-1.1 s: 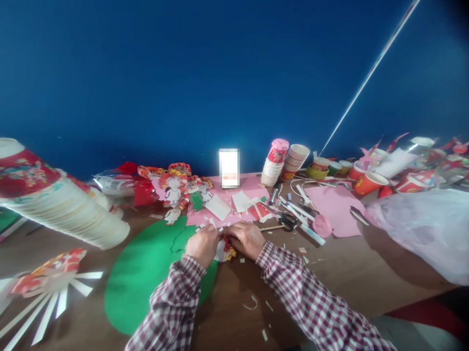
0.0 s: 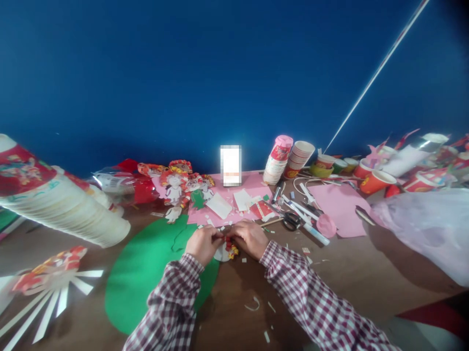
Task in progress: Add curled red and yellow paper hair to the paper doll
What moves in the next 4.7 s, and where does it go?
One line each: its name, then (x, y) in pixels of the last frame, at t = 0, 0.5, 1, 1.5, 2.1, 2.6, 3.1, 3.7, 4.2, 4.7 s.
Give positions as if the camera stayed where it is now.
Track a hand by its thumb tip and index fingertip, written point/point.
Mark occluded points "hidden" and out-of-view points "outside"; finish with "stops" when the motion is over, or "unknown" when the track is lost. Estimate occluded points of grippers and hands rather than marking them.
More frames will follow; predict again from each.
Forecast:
paper doll with red and yellow curled hair: (226, 252) (227, 252) (227, 252) (227, 251) (229, 249) (228, 245) (229, 247) (226, 244) (228, 253) (229, 261)
thin wooden skewer: (267, 224) (266, 223) (267, 222) (268, 222) (269, 222) (267, 221) (269, 223) (270, 218) (278, 228) (275, 235)
left hand: (222, 239)/(222, 240) (221, 240)/(222, 240) (221, 239)/(221, 240) (222, 238)/(223, 239) (226, 236)/(224, 237) (226, 233)/(225, 234) (222, 233)/(225, 225) (214, 228)/(211, 223) (218, 231)/(221, 224) (229, 238)/(228, 231)
right hand: (232, 237)/(228, 239) (231, 236)/(228, 239) (231, 236)/(228, 239) (232, 237)/(228, 238) (234, 236)/(227, 235) (234, 235)/(229, 231) (233, 235)/(228, 233) (237, 229)/(233, 230) (245, 221)/(235, 217) (236, 229)/(229, 226)

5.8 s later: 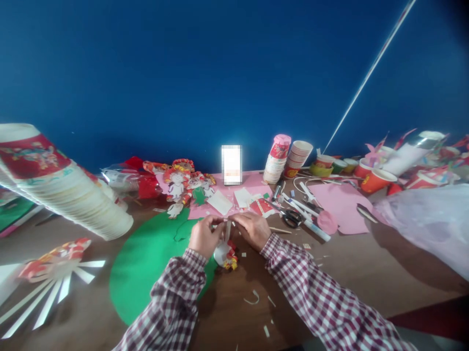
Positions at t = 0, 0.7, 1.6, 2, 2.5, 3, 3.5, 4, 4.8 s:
left hand: (225, 223)/(224, 222) (227, 226)/(226, 225) (226, 223)/(228, 223) (228, 225)/(230, 225) (229, 225)/(230, 226) (227, 222)/(226, 235) (229, 224)/(227, 233) stops

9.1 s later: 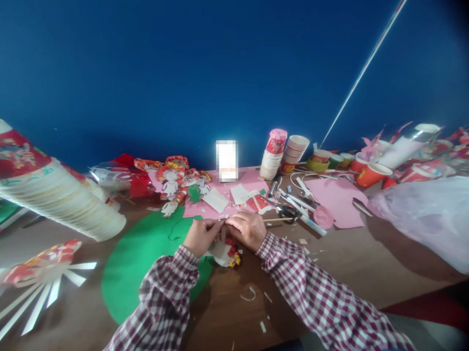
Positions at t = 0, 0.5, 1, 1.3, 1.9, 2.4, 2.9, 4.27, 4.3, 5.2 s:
left hand: (225, 222)/(223, 236) (224, 221)/(223, 234) (224, 225)/(224, 230) (225, 226)/(224, 224) (225, 223)/(224, 219) (224, 222)/(220, 237) (224, 223)/(223, 231) (227, 230)/(224, 220) stops

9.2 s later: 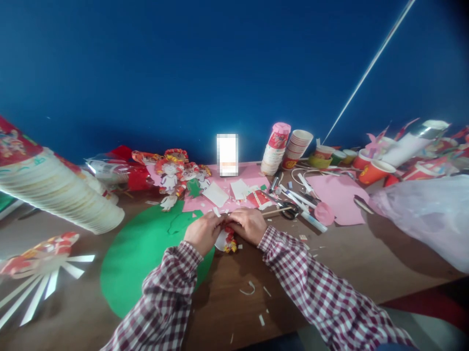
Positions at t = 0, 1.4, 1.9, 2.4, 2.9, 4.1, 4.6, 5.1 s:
left hand: (222, 225)/(228, 223) (221, 229)/(220, 231) (222, 231)/(221, 231) (220, 229)/(222, 231) (220, 230)/(221, 231) (219, 225)/(224, 219) stops

